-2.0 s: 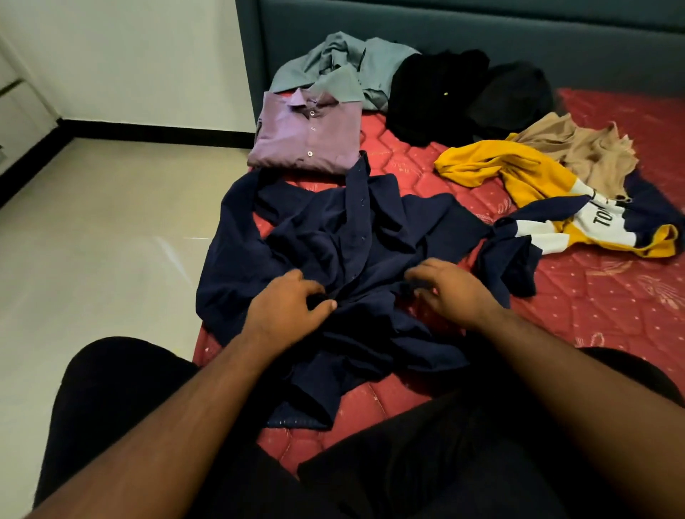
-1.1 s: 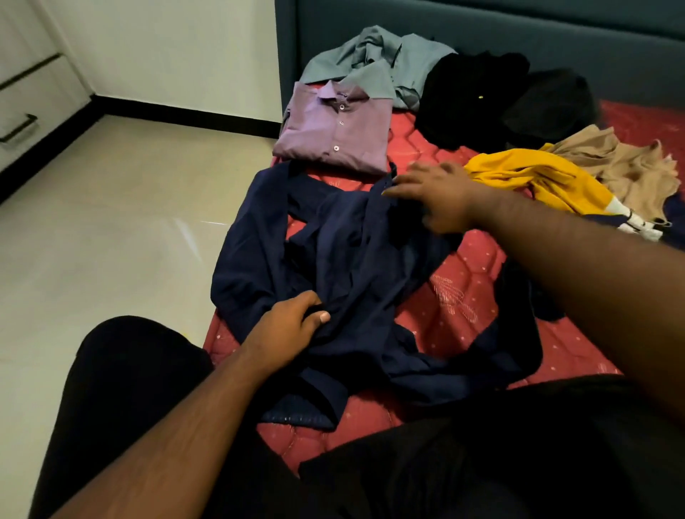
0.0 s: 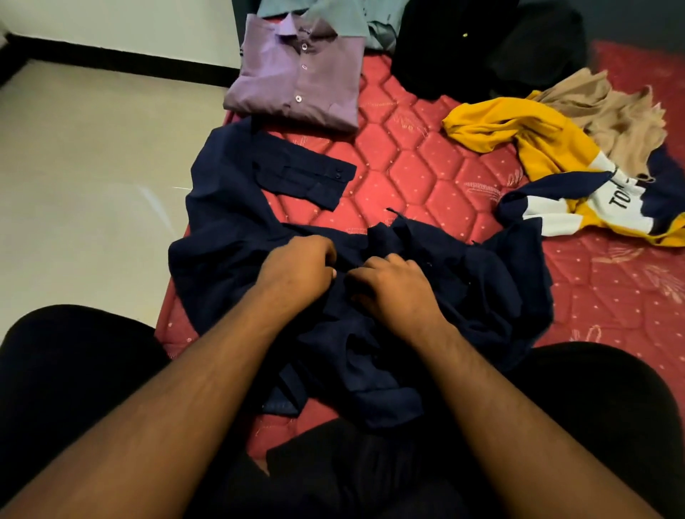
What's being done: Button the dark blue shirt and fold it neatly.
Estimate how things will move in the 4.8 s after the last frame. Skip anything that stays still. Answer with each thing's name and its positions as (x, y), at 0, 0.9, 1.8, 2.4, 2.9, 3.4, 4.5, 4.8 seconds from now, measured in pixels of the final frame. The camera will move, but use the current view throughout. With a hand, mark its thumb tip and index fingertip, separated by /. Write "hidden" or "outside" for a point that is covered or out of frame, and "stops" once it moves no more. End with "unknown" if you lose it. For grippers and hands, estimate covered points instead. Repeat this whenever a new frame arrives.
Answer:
dark blue button-up shirt: (348, 294) (335, 314) (339, 318) (339, 316) (347, 303) (363, 309) stops
left hand: (332, 269)/(332, 258) (323, 311)/(321, 306) (327, 314)/(337, 300) (327, 313)/(333, 309) (304, 297)/(316, 289) (351, 301)/(354, 289) (360, 295)/(364, 279) (360, 298)/(368, 289)
right hand: (353, 293)/(351, 284) (340, 305)/(342, 309) (341, 313)/(334, 291) (342, 309)/(348, 300) (385, 313)/(380, 293) (382, 304)/(378, 297) (376, 296)/(370, 300) (372, 297)/(360, 283)

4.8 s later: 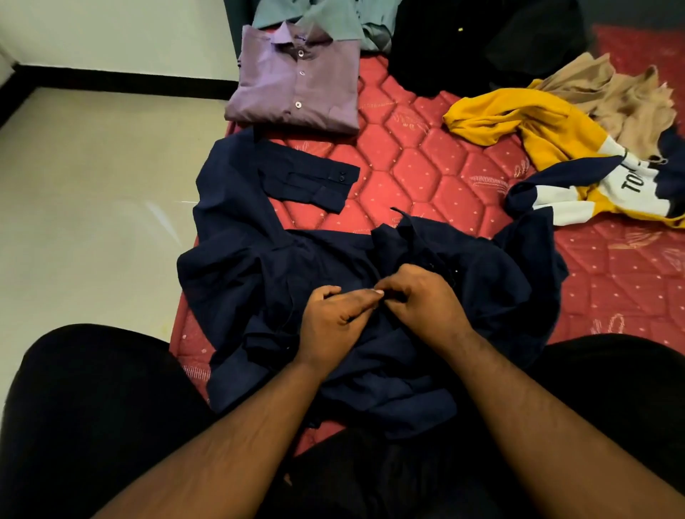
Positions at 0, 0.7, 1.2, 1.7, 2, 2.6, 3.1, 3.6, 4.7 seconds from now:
dark blue button-up shirt: (375, 317) (374, 320) (371, 321) (367, 322) (364, 325) (350, 320) (362, 323) (356, 320) (365, 322)
left hand: (373, 302)/(380, 292) (372, 304)/(375, 287) (368, 305)/(374, 291) (362, 306)/(367, 295) (358, 305)/(362, 302) (304, 324)/(311, 312) (352, 306)/(349, 294) (346, 279)/(348, 278) (361, 295)/(362, 280)
right hand: (384, 300)/(372, 286) (379, 299)/(389, 302) (374, 296)/(385, 303) (373, 297)/(386, 307) (379, 311)/(380, 313) (386, 292)/(379, 289) (371, 292)/(368, 306) (376, 287)/(370, 285) (371, 288)/(366, 279)

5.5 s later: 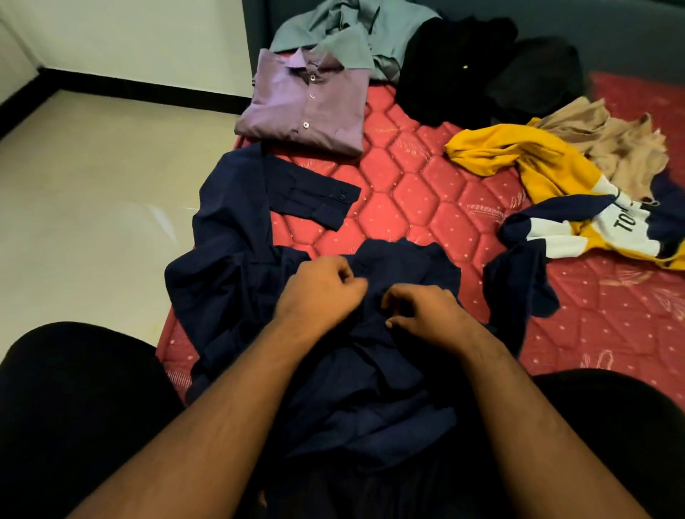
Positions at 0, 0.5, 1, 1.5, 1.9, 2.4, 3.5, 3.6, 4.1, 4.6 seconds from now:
dark blue button-up shirt: (359, 337) (359, 339) (355, 343) (351, 346) stops
left hand: (358, 283)/(348, 290) (351, 306)/(331, 286) (339, 299)/(335, 302) (347, 300)/(348, 287) (356, 297)/(353, 298) (354, 300)/(358, 295) (346, 296)/(348, 294) (346, 296)/(350, 292) (354, 303)/(352, 292) (352, 306)/(360, 294)
right hand: (386, 319)/(383, 306) (397, 336)/(390, 324) (383, 288)/(377, 287) (369, 301)/(360, 299) (367, 305)/(362, 303) (364, 301)/(358, 298) (361, 300)/(356, 293) (360, 301)/(356, 296) (359, 305)/(349, 275) (360, 298)/(355, 294)

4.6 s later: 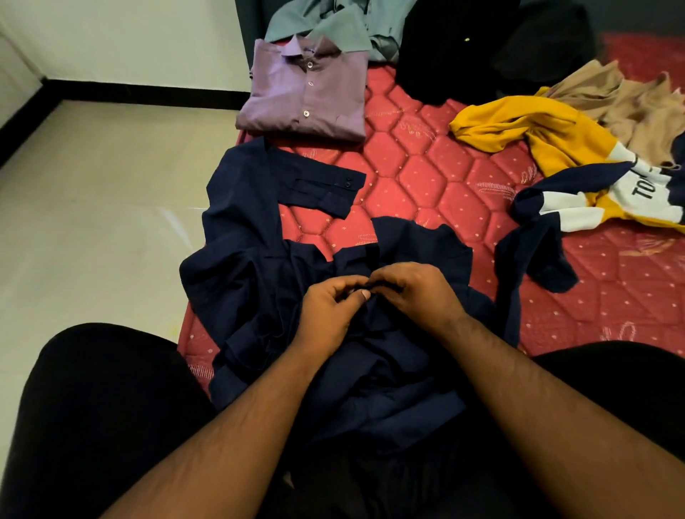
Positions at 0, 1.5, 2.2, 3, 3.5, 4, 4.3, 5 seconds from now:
dark blue button-up shirt: (366, 334) (363, 335) (362, 333) (358, 339) (372, 341) (369, 324) (346, 323) outside
left hand: (365, 293)/(372, 281) (363, 287)/(369, 287) (359, 281)/(361, 275) (367, 298)/(368, 289) (373, 294)/(377, 286) (364, 274)/(364, 273) (297, 260)/(295, 246) outside
right hand: (373, 285)/(367, 281) (379, 283)/(369, 277) (372, 290)/(382, 275) (369, 296)/(362, 277) (380, 287)/(376, 285) (442, 265)/(448, 260) (391, 250)/(373, 235) outside

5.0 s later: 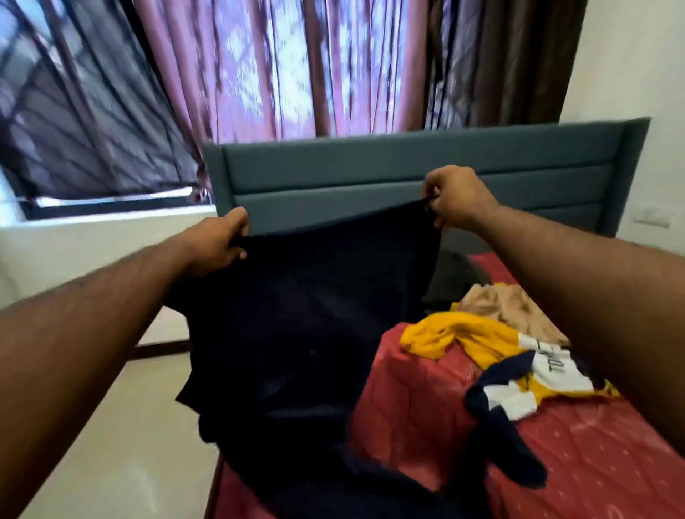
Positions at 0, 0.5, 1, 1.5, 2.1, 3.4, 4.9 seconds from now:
dark blue button-up shirt: (305, 342) (324, 243) (315, 339) (313, 108) (377, 372) (366, 433) (377, 459)
left hand: (241, 254)/(237, 234) (253, 173)/(242, 177) unknown
right hand: (447, 202)/(429, 203) (487, 149)/(471, 155) (495, 261)/(480, 275) (508, 5)/(496, 6) (525, 408)/(518, 408) outside/(467, 494) (544, 483)/(550, 457)

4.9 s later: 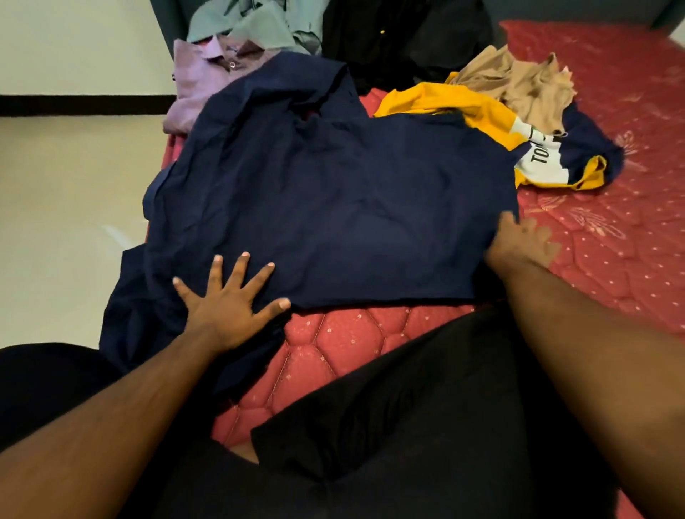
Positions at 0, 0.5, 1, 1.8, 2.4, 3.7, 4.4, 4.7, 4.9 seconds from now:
dark blue button-up shirt: (326, 209) (333, 203) (321, 225) (340, 192) (334, 175) (344, 219) (322, 198) (344, 189) (348, 189)
left hand: (286, 299)/(270, 260) (294, 284)/(282, 245) (295, 315)/(274, 266) (370, 235)/(352, 200) (383, 218)/(360, 198) (326, 145)/(319, 134) (394, 220)/(378, 191) (409, 221)/(394, 192) (419, 222)/(402, 193)

